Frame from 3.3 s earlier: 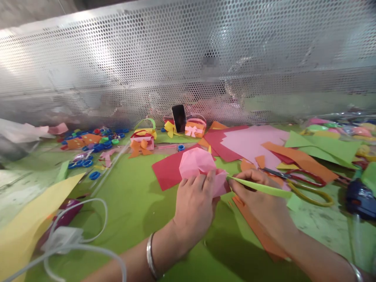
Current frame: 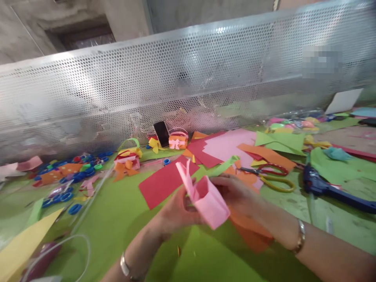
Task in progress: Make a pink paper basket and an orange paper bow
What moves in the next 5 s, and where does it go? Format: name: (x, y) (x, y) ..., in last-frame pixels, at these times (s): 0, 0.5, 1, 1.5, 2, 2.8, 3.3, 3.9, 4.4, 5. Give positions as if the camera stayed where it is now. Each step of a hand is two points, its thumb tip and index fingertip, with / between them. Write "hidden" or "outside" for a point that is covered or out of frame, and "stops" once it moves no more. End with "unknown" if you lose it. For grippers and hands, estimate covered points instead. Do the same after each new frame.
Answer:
pink paper basket: (207, 200) (195, 213) (214, 224) (214, 234) (219, 242) (223, 251) (221, 234) (219, 219) (219, 241) (212, 247)
green paper strip: (220, 168) (215, 174) (202, 174) (199, 180) (200, 194) (203, 220) (196, 197) (191, 178) (186, 190) (215, 209)
left hand: (209, 208)/(204, 186) (191, 179)/(207, 190) (197, 197)/(204, 199) (196, 195)/(202, 195) (205, 208)/(206, 207) (201, 201)/(196, 208) (209, 262)/(207, 216) (194, 215)/(206, 226) unknown
right hand: (205, 179)/(208, 186) (204, 192)/(212, 192) (201, 198)/(204, 195) (198, 200)/(202, 196) (200, 207)/(203, 203) (204, 223)/(205, 210) unknown

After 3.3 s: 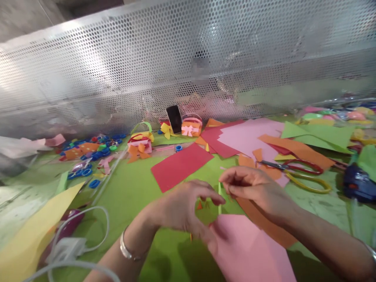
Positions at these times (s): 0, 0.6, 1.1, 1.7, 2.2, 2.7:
pink paper basket: (239, 227) (237, 212) (232, 231) (225, 236) (219, 223) (233, 247)
green paper strip: (212, 186) (207, 166) (198, 177) (230, 199) (227, 182) (244, 205)
left hand: (228, 255)/(224, 207) (209, 204)/(222, 216) unknown

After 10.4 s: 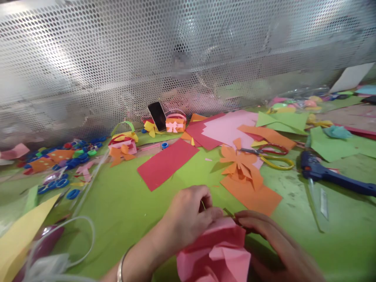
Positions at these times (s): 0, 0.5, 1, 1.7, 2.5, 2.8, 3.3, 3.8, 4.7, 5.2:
pink paper basket: (216, 252) (217, 251) (229, 245) (222, 217) (226, 222) (227, 221) (224, 227) (223, 232) (232, 232) (236, 243)
green paper strip: (226, 214) (225, 216) (229, 208) (221, 189) (224, 198) (226, 197) (223, 199) (225, 201) hidden hidden
left hand: (219, 212)/(207, 213) (226, 231)/(214, 227) (233, 215)/(228, 221) (212, 195)/(216, 201) (215, 202)/(222, 208) (219, 200)/(223, 205) (211, 200)/(222, 195) (212, 199)/(225, 208) (197, 207)/(208, 204) (210, 220)/(213, 216)
right hand: (248, 238)/(236, 224) (245, 237)/(236, 229) (266, 206)/(253, 213) (226, 190)/(221, 190) (232, 195)/(236, 206) (231, 195)/(229, 202) (234, 200)/(244, 212) (229, 200)/(232, 211) (248, 196)/(236, 204) (229, 206)/(230, 219)

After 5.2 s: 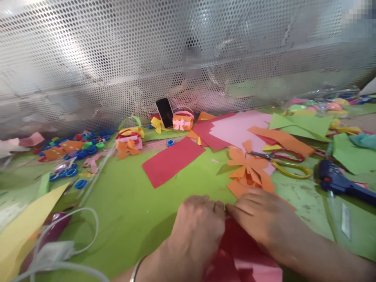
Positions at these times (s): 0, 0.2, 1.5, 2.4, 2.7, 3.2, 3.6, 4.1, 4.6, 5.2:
pink paper basket: (241, 252) (243, 257) (213, 186) (211, 172) (212, 177) (212, 176) (215, 178) (218, 180) (224, 182) (223, 184)
green paper strip: hidden hidden (221, 201) (210, 189) (211, 193) (213, 189) (216, 194) (219, 198) (226, 206) (225, 209)
left hand: (213, 224)/(217, 220) (211, 223)/(216, 226) (218, 187)/(237, 207) (197, 170)/(199, 177) (198, 170)/(203, 172) (200, 173)/(206, 169) (204, 173)/(209, 172) (205, 174)/(210, 176) (210, 181)/(218, 185) (214, 184)/(220, 181)
right hand: (235, 212)/(236, 226) (235, 213)/(236, 229) (232, 181)/(226, 170) (222, 187)/(216, 180) (236, 171)/(228, 172) (229, 172)/(227, 175) (234, 176)/(228, 179) (234, 176)/(232, 181) (234, 182)/(225, 184) (234, 185)/(237, 188)

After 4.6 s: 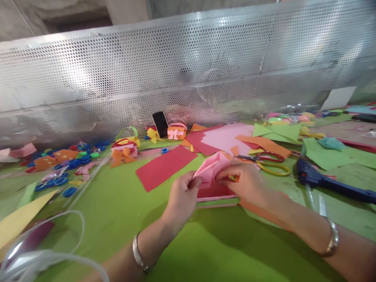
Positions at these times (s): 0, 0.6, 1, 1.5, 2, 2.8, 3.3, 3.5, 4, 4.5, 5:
pink paper basket: (214, 180) (212, 182) (214, 183) (214, 188) (217, 201) (209, 192) (209, 187) (208, 182) (214, 182) stops
green paper strip: (216, 203) (215, 206) (217, 206) (215, 208) (218, 209) (206, 195) (203, 190) (201, 188) (210, 192) stops
left hand: (200, 179)/(208, 183) (204, 182)/(209, 179) (206, 183)/(211, 184) (202, 184)/(206, 187) (197, 196)/(211, 183) (192, 188)/(202, 175) (200, 196)/(207, 173) (199, 196)/(199, 164) (197, 190)/(203, 169) (196, 190)/(206, 187) (200, 195)/(207, 189)
right hand: (223, 180)/(214, 182) (223, 183)/(226, 185) (221, 181)/(223, 184) (220, 180)/(217, 171) (226, 189)/(208, 189) (216, 190)/(208, 172) (214, 191)/(204, 172) (215, 189)/(211, 178) (219, 185)/(219, 180) (222, 184)/(220, 179) (223, 184)/(222, 178)

